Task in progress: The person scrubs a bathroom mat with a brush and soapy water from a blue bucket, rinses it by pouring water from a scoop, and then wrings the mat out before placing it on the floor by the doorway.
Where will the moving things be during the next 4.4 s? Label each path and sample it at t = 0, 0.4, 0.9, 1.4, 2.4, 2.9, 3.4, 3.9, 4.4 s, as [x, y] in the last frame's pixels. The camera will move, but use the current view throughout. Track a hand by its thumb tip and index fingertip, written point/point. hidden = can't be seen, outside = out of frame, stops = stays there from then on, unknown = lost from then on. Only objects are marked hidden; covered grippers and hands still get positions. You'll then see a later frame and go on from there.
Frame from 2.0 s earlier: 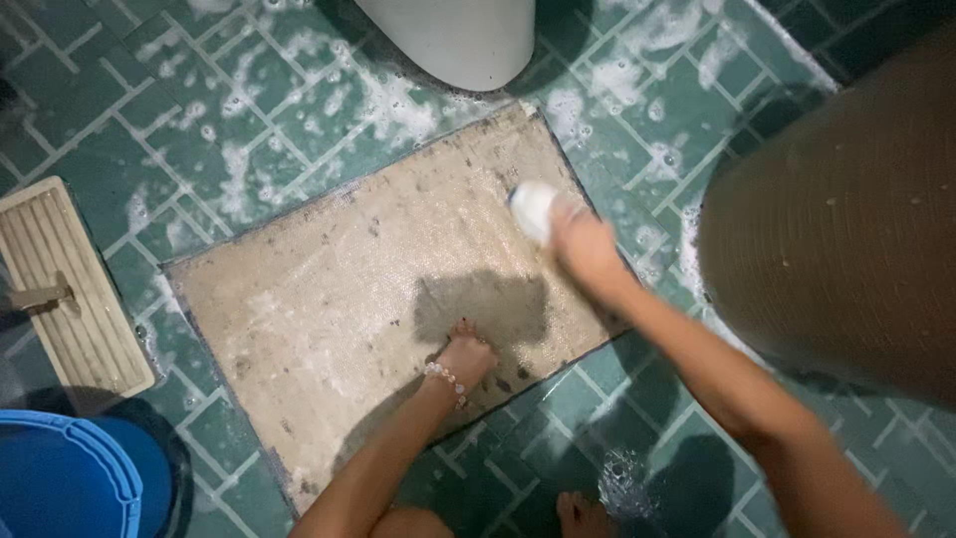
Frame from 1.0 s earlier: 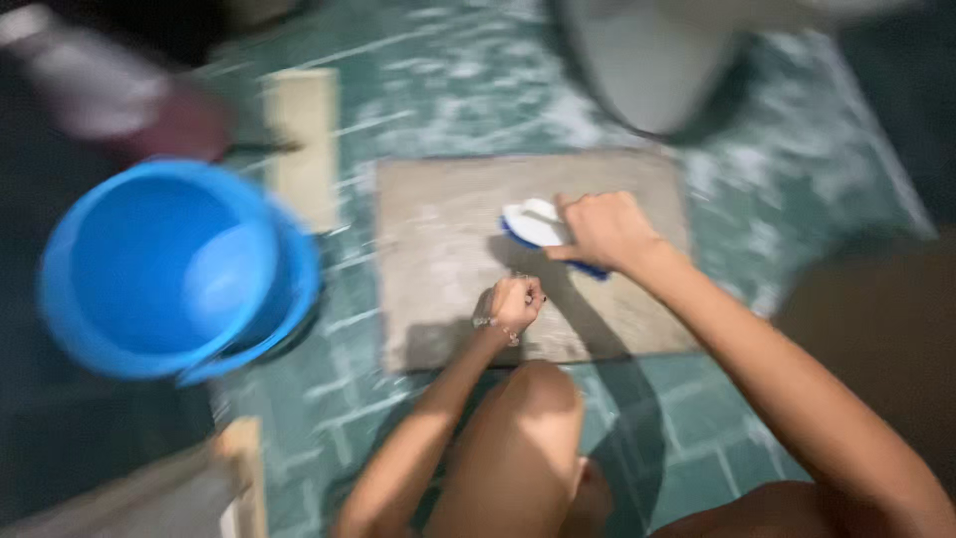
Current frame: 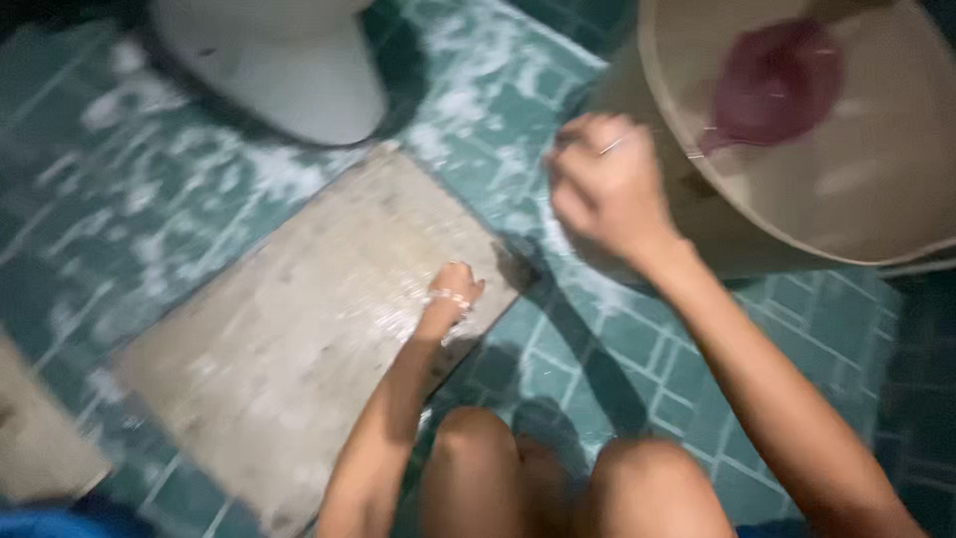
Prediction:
beige and dark gray bath mat: [321, 336] [343, 307] [326, 313] [383, 54] [420, 312] [420, 312] [420, 312] [420, 312] [408, 306]
translucent purple water scoop: [774, 85] [774, 85] [782, 92] [801, 112] [806, 97] [804, 45] outside [482, 217] [271, 237]
left hand: [481, 280]/[466, 281] [532, 288]/[521, 282] [488, 285]/[488, 268] [420, 162]/[425, 107] [636, 234]/[598, 217] [633, 206]/[611, 207] [589, 227]/[568, 233] [452, 303]/[442, 313] [374, 339]/[373, 349]
right hand: [565, 195]/[563, 174] [695, 125]/[700, 127] [715, 126]/[705, 139] [789, 159]/[792, 181] [810, 181]/[811, 185] [917, 123]/[895, 145] outside [734, 391]/[736, 341] [384, 261]/[375, 232]

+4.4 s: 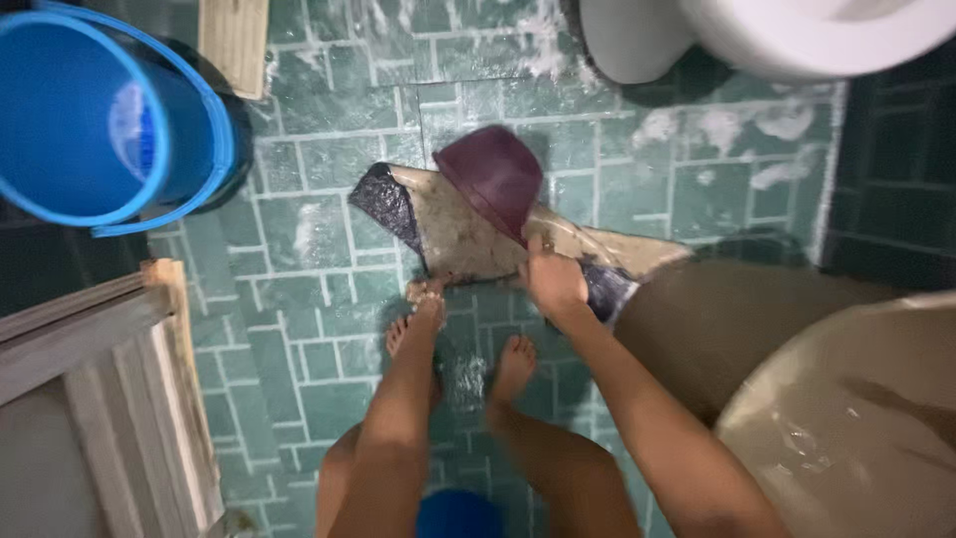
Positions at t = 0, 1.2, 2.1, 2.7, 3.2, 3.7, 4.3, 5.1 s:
beige and dark gray bath mat: [478, 244] [517, 201] stops
translucent purple water scoop: [491, 179] [677, 303] [761, 419] outside [764, 534] [664, 443] outside [695, 366]
left hand: [451, 264]/[442, 265] [568, 288]/[562, 284] [638, 346]/[638, 350] [671, 399]/[674, 407] [534, 310]/[543, 310] [440, 226]/[454, 222] [677, 437]/[686, 430] [594, 272]/[593, 273]
right hand: [524, 268]/[540, 245] [628, 407]/[653, 399] [720, 468]/[692, 475] outside outside outside outside [658, 380]/[657, 386]

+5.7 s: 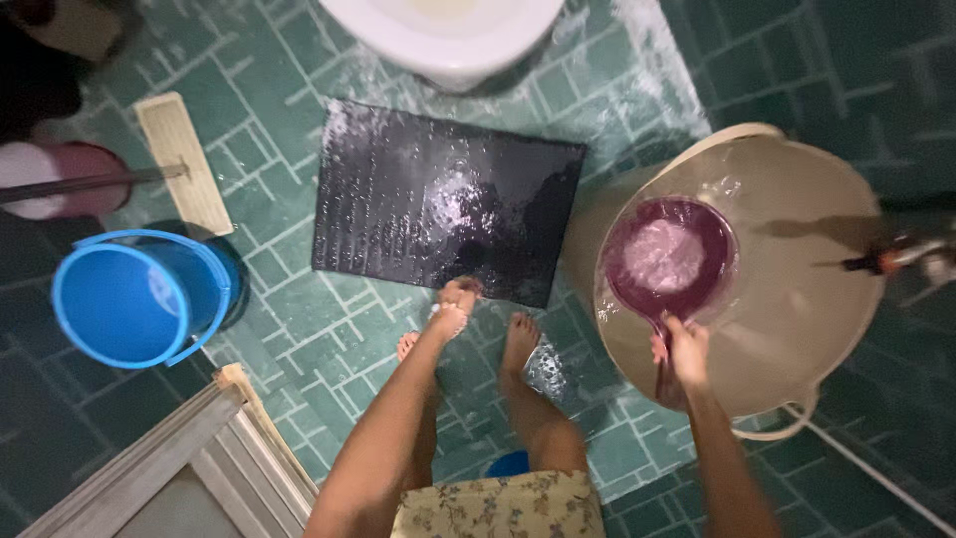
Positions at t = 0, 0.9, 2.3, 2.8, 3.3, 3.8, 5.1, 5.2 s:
beige and dark gray bath mat: [447, 202] [447, 202] [447, 202] [447, 202] [447, 202] [410, 188] [419, 294] [423, 292]
translucent purple water scoop: [668, 263] [440, 179] [670, 370] [712, 350] [659, 274] [639, 239] outside outside
left hand: [476, 283]/[481, 281] [378, 176]/[381, 154] [554, 311]/[554, 309] [548, 312]/[555, 306] [486, 295]/[487, 285] [526, 296]/[528, 284] [371, 338]/[379, 342] [334, 344]/[347, 340]
right hand: [662, 315]/[655, 327] [435, 275]/[433, 274] [643, 494]/[669, 479] [694, 436]/[715, 423] [625, 307]/[632, 313] [615, 277]/[610, 287] outside outside

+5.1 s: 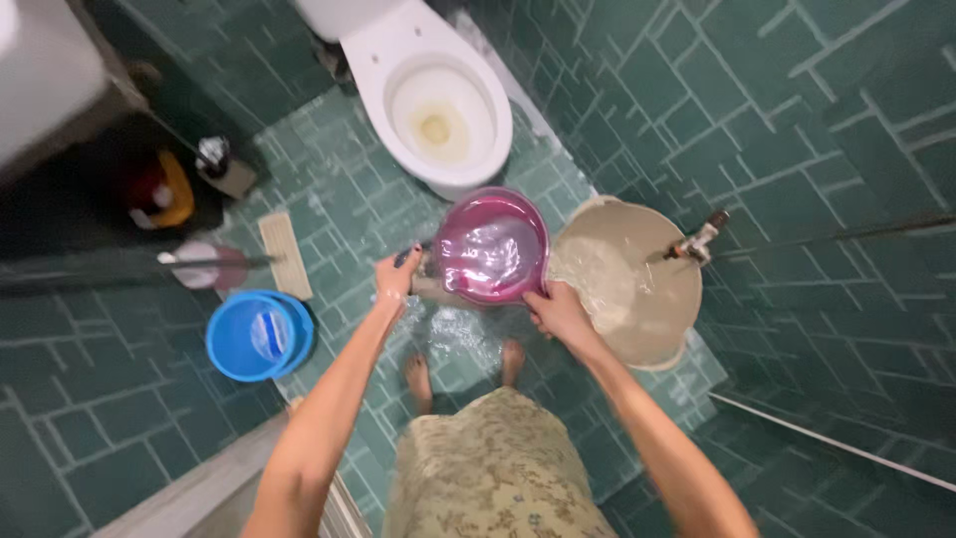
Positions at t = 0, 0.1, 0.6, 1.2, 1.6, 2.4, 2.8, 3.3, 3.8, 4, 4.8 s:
beige and dark gray bath mat: [427, 279] [429, 276] [371, 281] [409, 305] [386, 313] [401, 311] [400, 314] [407, 302] [399, 309] [400, 305] [407, 312]
translucent purple water scoop: [493, 248] [485, 241] [389, 260] [328, 275] [349, 273] [298, 282] [278, 295] [279, 291] [308, 287] [311, 293] [348, 282]
left hand: [417, 247]/[418, 255] [410, 240]/[411, 246] [370, 241]/[363, 250] [378, 283]/[374, 280] [372, 281]/[376, 273] [360, 259]/[365, 256] [364, 255]/[371, 252] [368, 255]/[375, 252] [373, 265]/[373, 266] [382, 261]/[385, 265] [412, 281]/[401, 275]
right hand: [528, 291]/[531, 303] [523, 290]/[526, 303] [468, 275]/[472, 289] [444, 283]/[450, 293] [456, 289]/[468, 294] [431, 279]/[447, 280] [422, 284]/[441, 287] [426, 282]/[450, 278] [436, 280]/[459, 271] [435, 287]/[460, 274] [460, 290]/[480, 278]

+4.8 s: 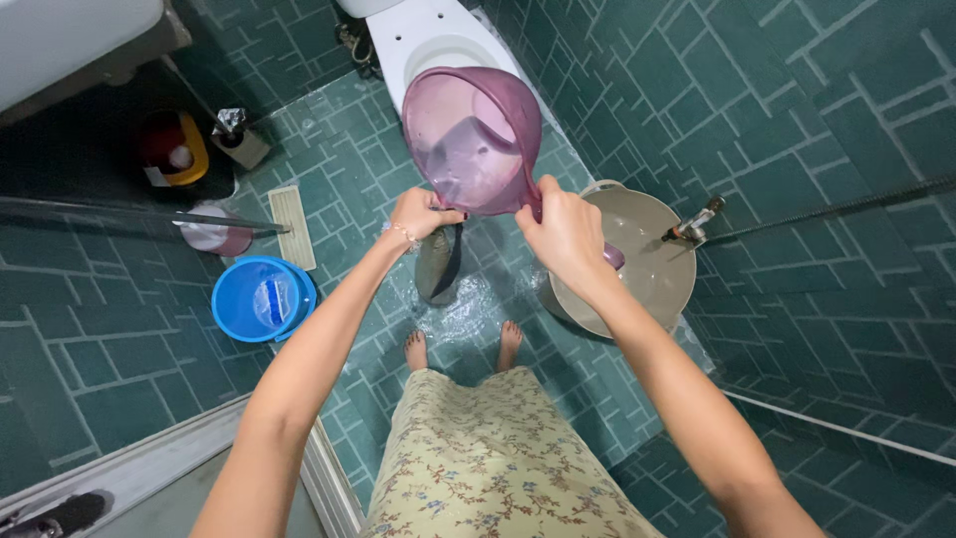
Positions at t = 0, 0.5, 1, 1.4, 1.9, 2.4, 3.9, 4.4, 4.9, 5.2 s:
beige and dark gray bath mat: [439, 262] [449, 258] [459, 252] [443, 249] [416, 210] [419, 180] [451, 108] [464, 164] [362, 167] [337, 157]
translucent purple water scoop: [474, 142] [467, 124] [624, 248] [598, 239] stops
left hand: [459, 218]/[446, 214] [469, 205]/[455, 210] [468, 194]/[447, 208] [437, 187]/[414, 205] [343, 185]/[321, 204] [408, 75]/[399, 102] [530, 147]/[545, 125] [531, 197]/[554, 175] [309, 162]/[270, 114] [241, 158]/[218, 134]
right hand: [523, 206]/[541, 198] [536, 207]/[549, 196] [611, 269]/[623, 264] [472, 248]/[475, 218] [489, 149]/[492, 146] [397, 140]/[378, 32] [520, 151]/[483, 163] [471, 178]/[487, 173] [433, 142]/[415, 126] [450, 138]/[430, 126]

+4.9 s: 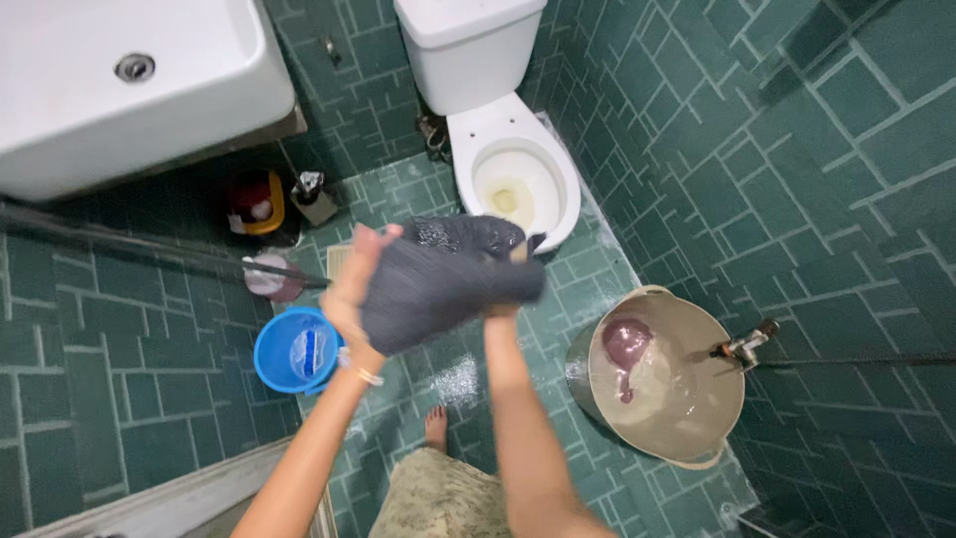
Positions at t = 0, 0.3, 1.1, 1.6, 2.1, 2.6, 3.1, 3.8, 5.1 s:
beige and dark gray bath mat: [445, 276] [419, 255] [504, 272] [508, 244] [536, 209] [542, 195] [524, 168] [518, 262] [504, 299]
left hand: [405, 277]/[383, 237] [340, 253]/[325, 229] [463, 234]/[480, 231] [520, 164]/[536, 167] [557, 169]/[587, 156] [572, 132]/[593, 129] [519, 102]/[524, 94] [502, 201]/[532, 190] [453, 276]/[470, 271]
right hand: [509, 254]/[495, 238] [522, 248]/[505, 233] [551, 300]/[556, 265] [504, 404]/[473, 370] [515, 313]/[490, 299] [513, 283]/[492, 270] [519, 291]/[501, 279] [565, 290]/[554, 282] [556, 279]/[551, 251]

